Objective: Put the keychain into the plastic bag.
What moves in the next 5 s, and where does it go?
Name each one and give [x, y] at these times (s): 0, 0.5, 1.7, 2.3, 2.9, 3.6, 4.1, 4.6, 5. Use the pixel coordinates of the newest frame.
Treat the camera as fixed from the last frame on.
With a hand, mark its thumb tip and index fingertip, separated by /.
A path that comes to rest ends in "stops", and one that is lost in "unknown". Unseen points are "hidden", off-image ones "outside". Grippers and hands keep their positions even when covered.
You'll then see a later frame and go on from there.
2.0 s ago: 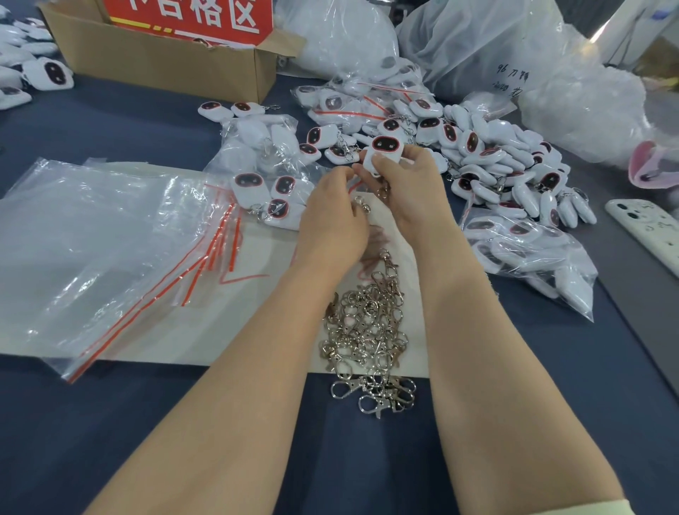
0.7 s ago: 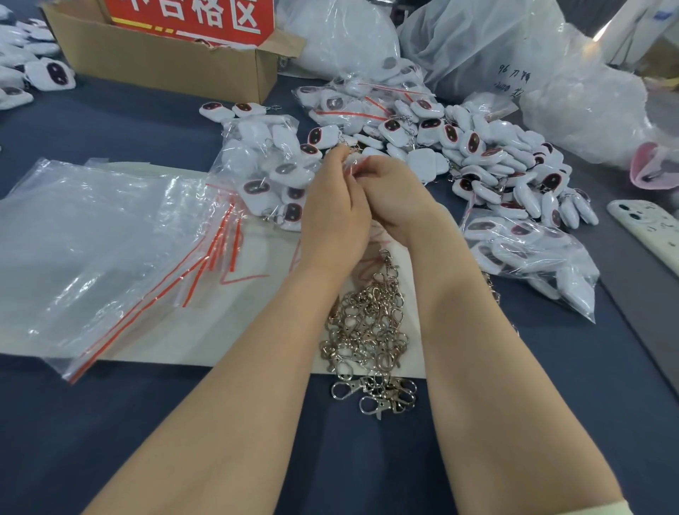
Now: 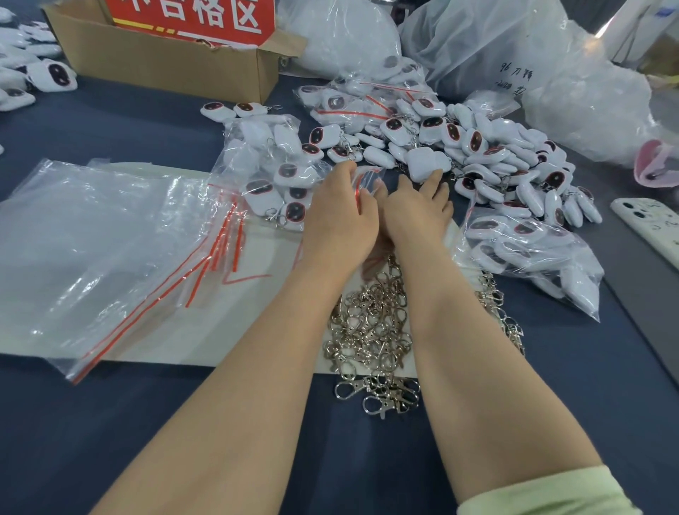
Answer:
white robot-face keychain: [425, 162] [426, 162] [383, 156] [378, 160] [372, 159] [368, 176] hidden hidden hidden
left hand: [361, 186]/[354, 163] [361, 185]/[354, 161] [353, 195]/[352, 156] [353, 193]/[354, 155] [353, 196]/[353, 164] [333, 199]/[339, 156] [353, 181]/[368, 132] [355, 180]/[370, 137] [370, 195]/[368, 174]
right hand: [381, 183]/[405, 176] [419, 155]/[437, 159] [363, 155]/[368, 156] [369, 152]/[360, 158] [365, 165]/[351, 157] [362, 177]/[375, 181] [357, 185]/[343, 175] [358, 187]/[337, 186] [435, 192]/[446, 193]

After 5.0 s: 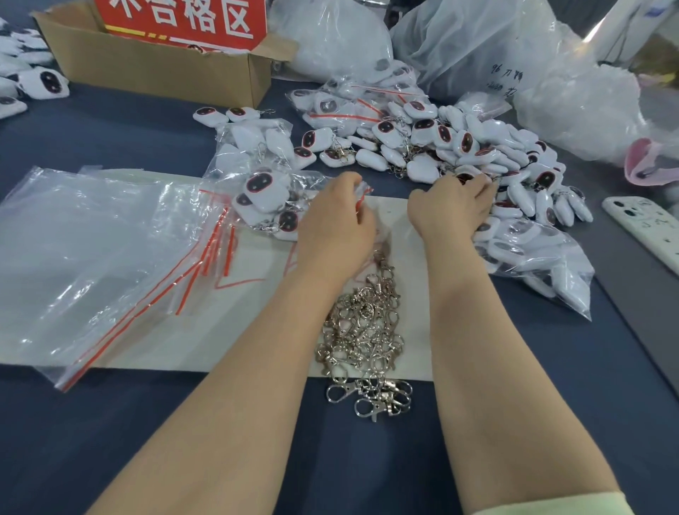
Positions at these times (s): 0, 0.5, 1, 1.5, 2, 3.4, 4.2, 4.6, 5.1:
white robot-face keychain: hidden hidden [440, 147] [399, 161] [386, 171] [402, 175] stops
left hand: [361, 199]/[359, 178] [362, 199]/[360, 180] [362, 196]/[360, 180] [363, 198]/[360, 180] [363, 198]/[361, 181] [371, 231]/[383, 212] [379, 229]/[384, 217] [373, 230]/[381, 217] [379, 226]/[382, 216]
right hand: [426, 194]/[437, 195] [418, 198]/[427, 183] [435, 138]/[431, 136] [393, 156]/[393, 162] [391, 148]/[388, 164] [394, 159]/[395, 159] stops

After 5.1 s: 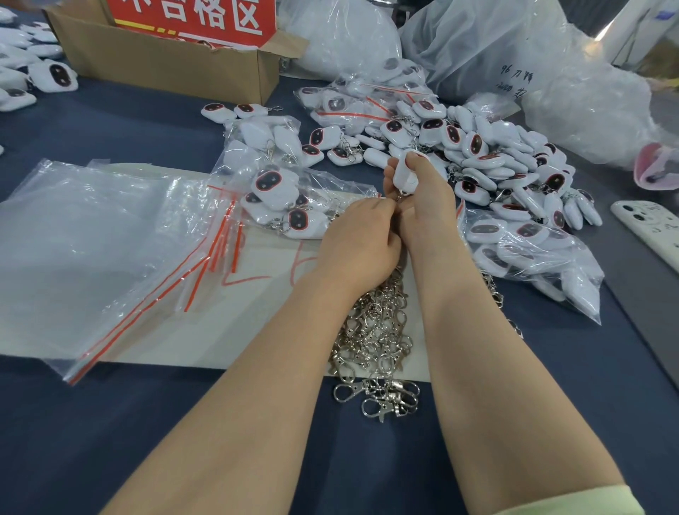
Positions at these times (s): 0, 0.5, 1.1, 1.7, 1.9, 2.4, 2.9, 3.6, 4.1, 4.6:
clear zip bag of keychains: [301, 204] [301, 204] [301, 204] [285, 201] [279, 200] [286, 195] [286, 199] [290, 202] stops
white robot-face keychain: [407, 172] [397, 166] [390, 165] [396, 159] [387, 163] hidden hidden hidden hidden hidden
white robot-face keychain: [472, 192] [472, 192] [472, 192] [472, 192] [472, 192] [472, 192] [472, 192] [465, 181] [460, 172] [401, 153]
left hand: [387, 225]/[390, 215] [388, 226]/[389, 211] [389, 221]/[387, 211] [360, 195]/[351, 185] [350, 183]/[349, 183] [374, 164]/[369, 162] [371, 166]/[369, 166] [370, 194]/[365, 199] stops
right hand: [403, 159]/[401, 158] [381, 155]/[389, 153] [387, 160]/[378, 151] [392, 155]/[404, 155] [390, 148]/[398, 159] [364, 184]/[355, 176] [368, 187]/[357, 189] [431, 193]/[442, 185] [432, 184]/[455, 173] [411, 144]/[391, 162]

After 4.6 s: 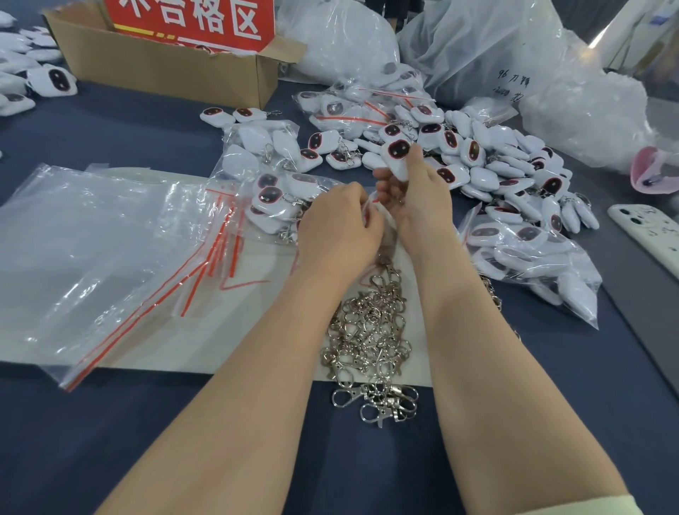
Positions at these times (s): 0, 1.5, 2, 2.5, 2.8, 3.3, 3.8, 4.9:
white robot-face keychain: [399, 157] [391, 164] [410, 148] hidden hidden hidden hidden hidden
white robot-face keychain: [452, 176] [452, 176] [452, 176] [452, 176] [452, 176] [452, 176] [452, 176] [407, 172]
left hand: [370, 197]/[362, 203] [372, 198]/[362, 201] [366, 189]/[364, 196] [368, 164]/[362, 168] [367, 174]/[368, 167] [374, 192]/[368, 199] stops
right hand: [408, 148]/[389, 166] [381, 172]/[378, 153] [407, 144]/[406, 153] [363, 175]/[356, 172] [348, 190]/[345, 177] [421, 182]/[412, 194] [401, 187]/[440, 187] [396, 160]/[393, 164]

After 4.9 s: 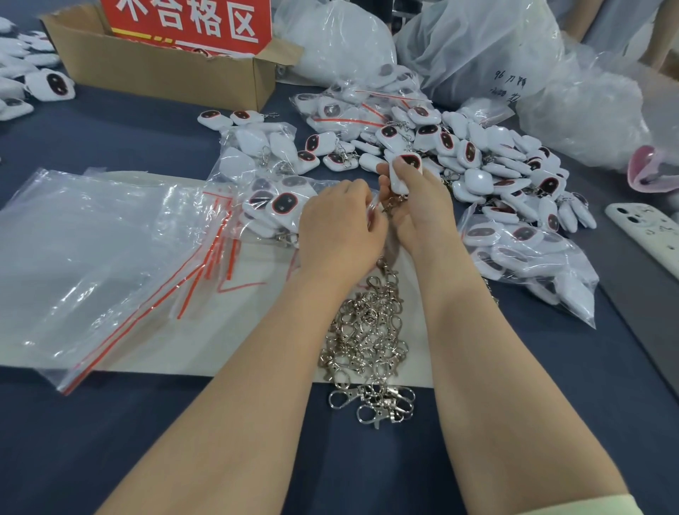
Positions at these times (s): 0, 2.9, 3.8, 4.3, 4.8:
clear zip bag of keychains: [282, 209] [268, 209] [276, 213] stops
white robot-face keychain: [478, 182] [478, 182] [423, 188] [393, 192] [403, 151]
left hand: [372, 198]/[364, 203] [359, 155]/[354, 164] [377, 196]/[371, 203] stops
right hand: [394, 161]/[390, 165] [335, 179]/[322, 184] [446, 185]/[461, 176] [390, 193]/[398, 171] [422, 147]/[398, 160]

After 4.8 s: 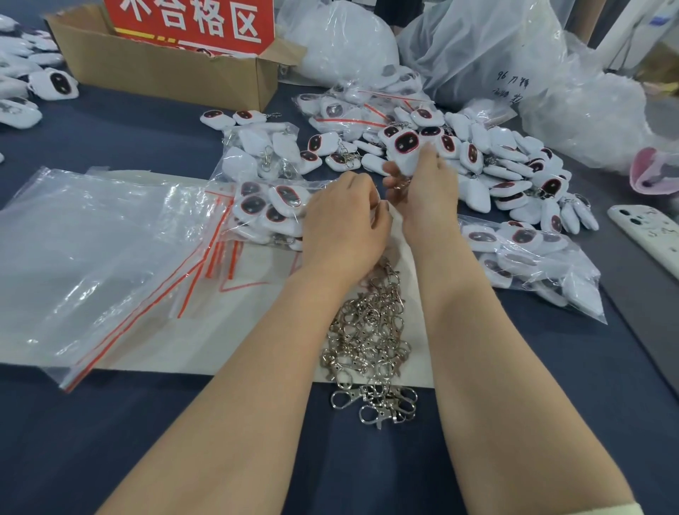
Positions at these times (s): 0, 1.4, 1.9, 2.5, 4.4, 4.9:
white robot-face keychain: [406, 152] [393, 166] [390, 168] [384, 171] hidden hidden
left hand: [380, 197]/[374, 203] [379, 199]/[371, 202] [379, 200]/[372, 202] [379, 199]/[370, 201] [365, 152]/[365, 154] [371, 192]/[369, 194]
right hand: [425, 147]/[401, 160] [378, 158]/[378, 162] [387, 157]/[379, 157] [377, 159]/[371, 167] unknown

